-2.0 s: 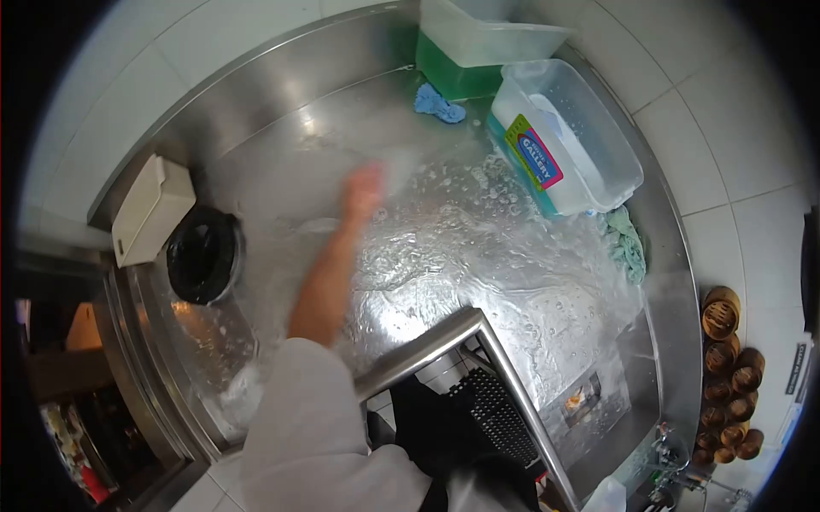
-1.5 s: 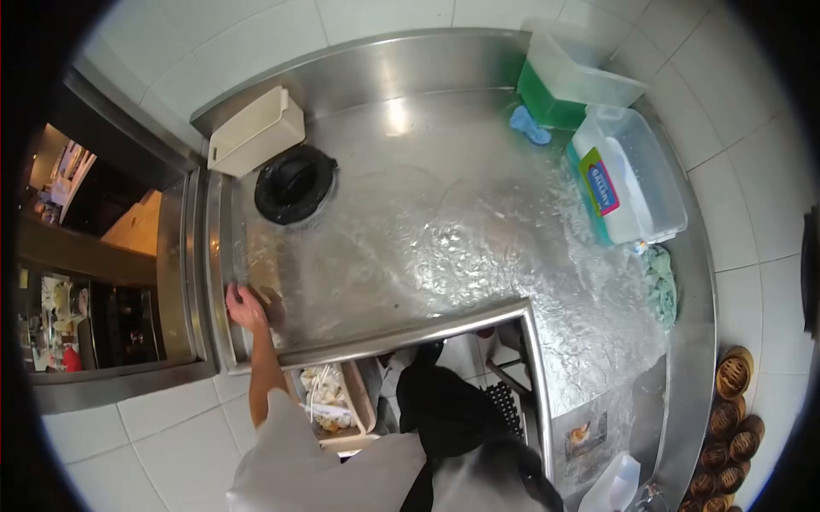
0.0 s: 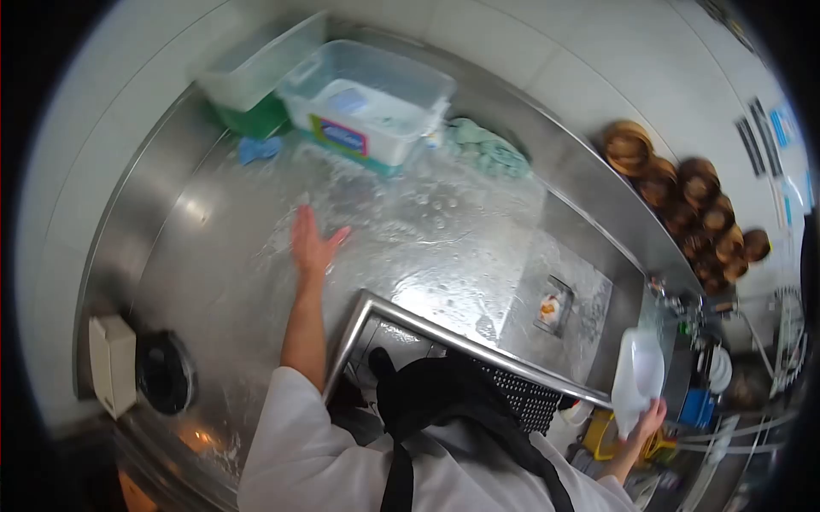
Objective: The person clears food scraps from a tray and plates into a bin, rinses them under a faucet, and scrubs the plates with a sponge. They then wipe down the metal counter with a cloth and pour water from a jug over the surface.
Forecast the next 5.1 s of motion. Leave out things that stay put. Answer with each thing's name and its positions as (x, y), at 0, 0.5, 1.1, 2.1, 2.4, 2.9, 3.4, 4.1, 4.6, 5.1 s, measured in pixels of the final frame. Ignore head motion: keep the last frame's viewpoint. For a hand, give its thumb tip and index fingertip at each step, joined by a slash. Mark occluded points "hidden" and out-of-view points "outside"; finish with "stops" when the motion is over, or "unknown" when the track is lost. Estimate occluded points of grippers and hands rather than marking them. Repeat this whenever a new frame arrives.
translucent white cut-open plastic jug with red cap: (638, 378) (651, 342) (651, 347) (451, 268) (406, 205) (522, 238) (605, 340) (574, 289) (598, 312) (640, 406)
left hand: (352, 232)/(314, 205) (435, 228)/(428, 213) (555, 241)/(555, 227) (329, 360)/(304, 347) (208, 463)/(200, 469) (314, 280)/(301, 259) (233, 242)/(234, 242) (202, 421)/(194, 416) (233, 264)/(231, 259) (352, 205)/(328, 203)
right hand: (657, 395)/(659, 394) (668, 358)/(676, 358) (655, 358)/(660, 364) (470, 276)/(482, 239) (418, 227)/(413, 187) (547, 237)/(569, 213) (624, 331)/(641, 323) (598, 277)/(611, 264) (627, 317)/(637, 304) (655, 426)/(661, 421)

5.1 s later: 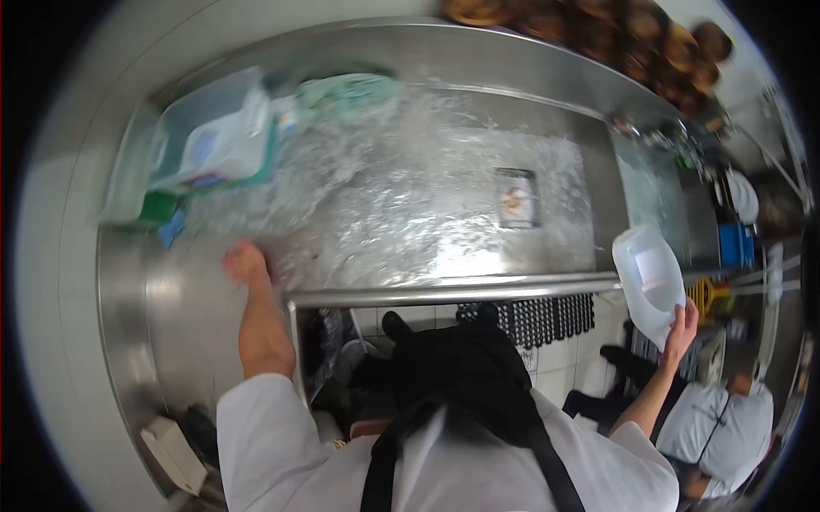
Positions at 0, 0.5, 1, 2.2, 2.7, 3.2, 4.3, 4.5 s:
translucent white cut-open plastic jug with red cap: (651, 282) (669, 293) (703, 251) (742, 299) (771, 166) (753, 125) (749, 127) (751, 134)
left hand: (243, 229)/(229, 240) (482, 150)/(479, 149) (472, 195)/(455, 187) (648, 129)/(651, 133) (697, 161)/(697, 161) (680, 254)/(679, 253) (708, 206)/(706, 200) (698, 218)/(697, 214)
right hand: (678, 302)/(685, 293) (700, 315)/(704, 309) (698, 256)/(714, 245) (747, 315)/(754, 318) (779, 177)/(779, 174) (767, 118)/(763, 112) (763, 117)/(762, 116) (765, 122)/(765, 124)

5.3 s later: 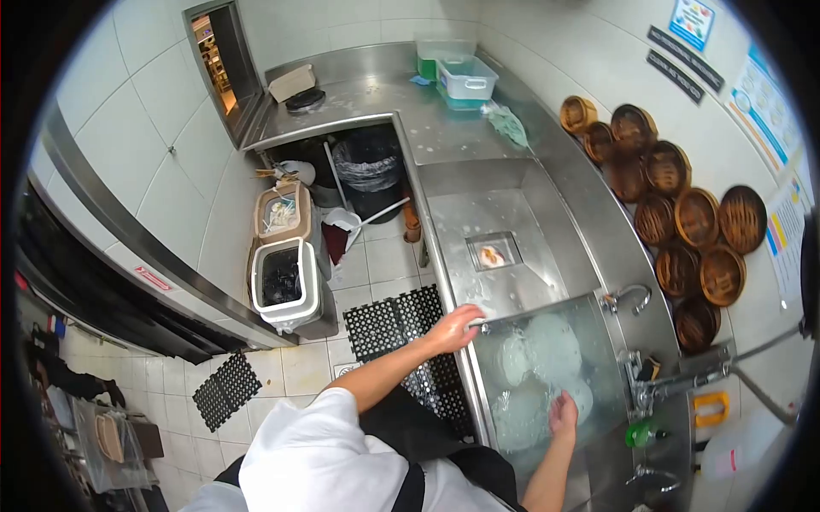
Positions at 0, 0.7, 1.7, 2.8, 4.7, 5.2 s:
left hand: (474, 327)/(483, 314) (337, 248)/(337, 242) (289, 114)/(283, 115) (342, 77)/(337, 78) (344, 108)/(344, 105) (388, 84)/(389, 82)
right hand: (564, 389)/(560, 389) (511, 270)/(538, 268) (466, 141)/(475, 141) (426, 187)/(428, 194) (464, 189)/(464, 192) (456, 211)/(456, 218)

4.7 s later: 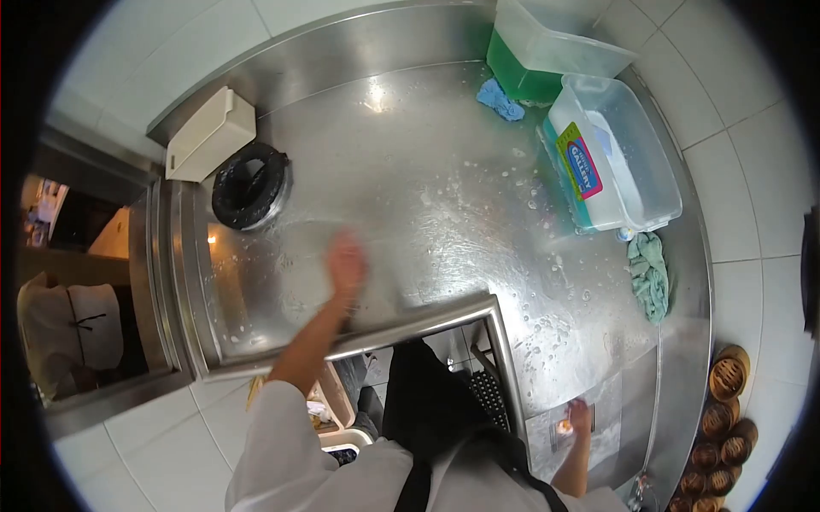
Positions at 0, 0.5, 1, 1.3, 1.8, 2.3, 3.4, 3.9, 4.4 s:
left hand: (355, 249)/(352, 236) (444, 135)/(443, 124) (337, 150)/(330, 135) (504, 216)/(507, 208) (612, 353)/(615, 345) (609, 491)/(608, 486) (584, 471)/(583, 472) unknown
right hand: (569, 402)/(568, 404) (559, 467)/(556, 467) (553, 437)/(555, 432) (548, 446)/(551, 441) outside outside outside unknown

